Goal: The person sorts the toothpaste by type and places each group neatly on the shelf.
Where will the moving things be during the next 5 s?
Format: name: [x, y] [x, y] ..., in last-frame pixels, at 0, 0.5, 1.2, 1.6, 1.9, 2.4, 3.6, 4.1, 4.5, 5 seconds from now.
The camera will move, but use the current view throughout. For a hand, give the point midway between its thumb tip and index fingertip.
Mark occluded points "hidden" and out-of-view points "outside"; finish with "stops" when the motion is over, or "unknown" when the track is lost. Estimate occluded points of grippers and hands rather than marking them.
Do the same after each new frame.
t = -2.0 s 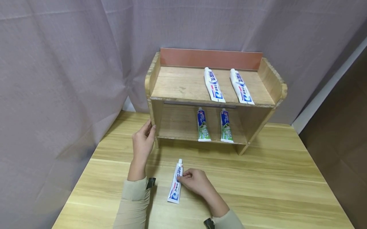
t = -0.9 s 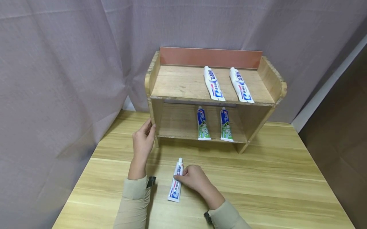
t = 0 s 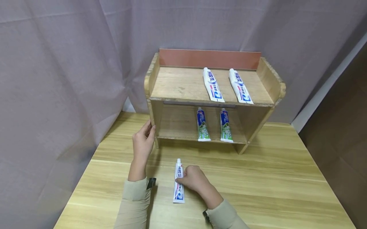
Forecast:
white toothpaste tube with blue lettering: [179, 182] [181, 183] [182, 182] [183, 180] [184, 179] [184, 176] [185, 169] [185, 165] [185, 161] [185, 155]
right hand: [187, 180] [188, 181] [189, 180] [189, 178] [189, 177] [189, 173] [191, 167] [191, 163] [191, 159] [191, 154]

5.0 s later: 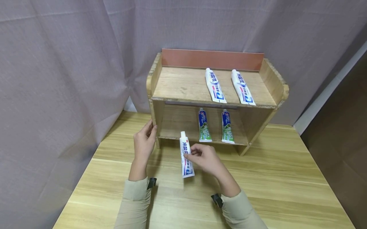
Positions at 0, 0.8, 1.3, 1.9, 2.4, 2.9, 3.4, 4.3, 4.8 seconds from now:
white toothpaste tube with blue lettering: [186, 156] [186, 148] [186, 143] [185, 140] [185, 138] [184, 134] [183, 129] [183, 115] [181, 105]
right hand: [192, 155] [192, 147] [192, 142] [191, 140] [191, 138] [191, 134] [190, 129] [189, 115] [187, 105]

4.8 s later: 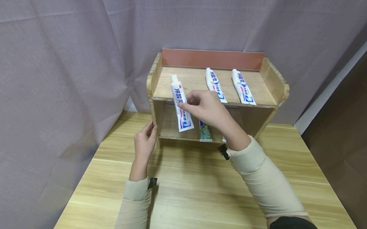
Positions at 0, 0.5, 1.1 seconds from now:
white toothpaste tube with blue lettering: [181, 105] [181, 91] [177, 81]
right hand: [187, 105] [187, 91] [183, 81]

